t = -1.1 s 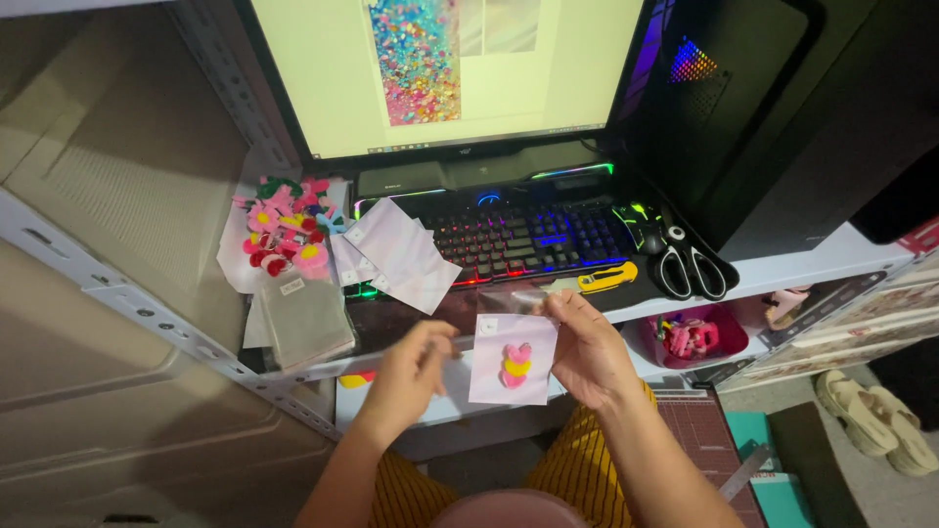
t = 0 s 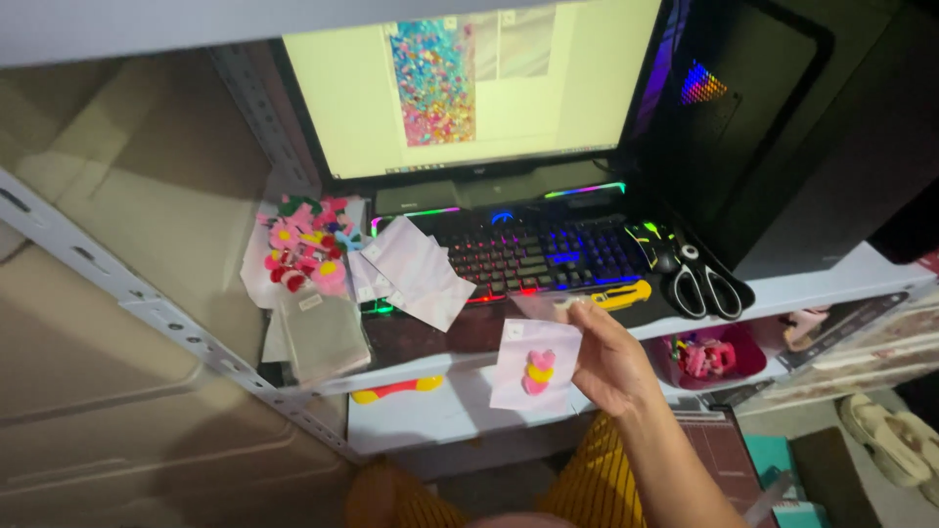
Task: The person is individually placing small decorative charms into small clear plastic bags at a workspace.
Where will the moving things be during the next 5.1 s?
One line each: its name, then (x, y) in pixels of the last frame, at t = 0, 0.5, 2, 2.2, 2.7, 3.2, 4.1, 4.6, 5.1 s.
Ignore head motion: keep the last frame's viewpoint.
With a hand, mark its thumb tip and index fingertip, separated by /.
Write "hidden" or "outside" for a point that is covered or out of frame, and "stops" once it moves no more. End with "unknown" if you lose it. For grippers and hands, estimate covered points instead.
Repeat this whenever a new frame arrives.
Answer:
clear bag with pink charm on card: (536, 359) (505, 368) (503, 352) (503, 356) (505, 350) (503, 357) (504, 370) (511, 321) (481, 337)
left hand: (483, 461)/(493, 457) (475, 426)/(471, 421) (474, 333)/(484, 325) (477, 336)/(482, 327) (463, 341)/(484, 316) (473, 337)/(483, 326) (478, 330)/(483, 327) (479, 337)/(488, 326) (455, 367)/(468, 361)
right hand: (576, 307)/(575, 319) (545, 312)/(543, 321) (539, 330)/(545, 323) (540, 332)/(544, 321) (540, 335)/(539, 320) (535, 339)/(534, 323) (540, 335)/(530, 315) (546, 323)/(542, 305) (521, 364)/(515, 349)

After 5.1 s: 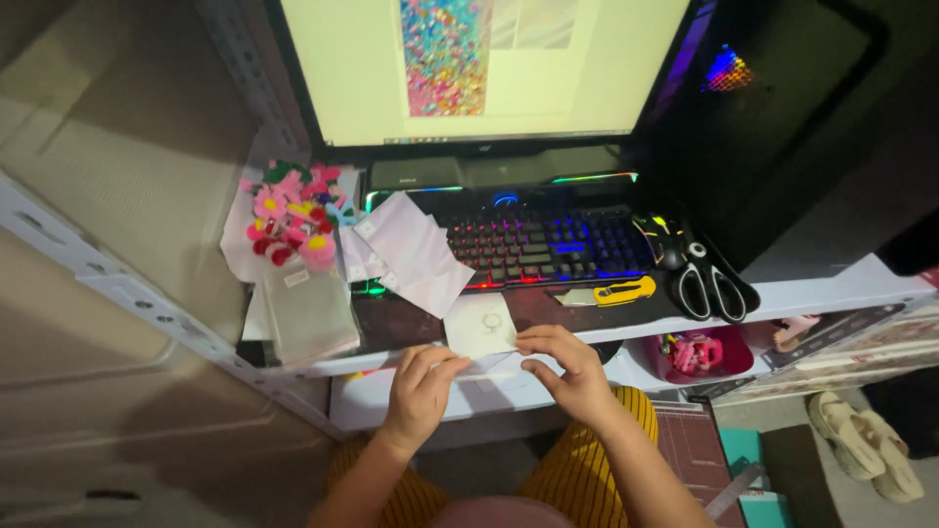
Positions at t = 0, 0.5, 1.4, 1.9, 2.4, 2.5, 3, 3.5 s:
clear bag with pink charm on card: (481, 331) (481, 335) (482, 332) (481, 331) (481, 331) (481, 331) (487, 340) (502, 352)
left hand: (453, 362)/(466, 357) (465, 372)/(466, 359) (463, 364)/(458, 371) (464, 363)/(457, 374) (459, 362)/(448, 361) (461, 364)/(447, 355) (470, 382)/(450, 358) (472, 394)/(480, 361)
right hand: (521, 362)/(517, 346) (513, 368)/(508, 361) (510, 356)/(518, 364) (509, 355)/(520, 363) (511, 354)/(524, 356) (514, 353)/(526, 347) (525, 357)/(551, 333) (553, 364)/(574, 341)

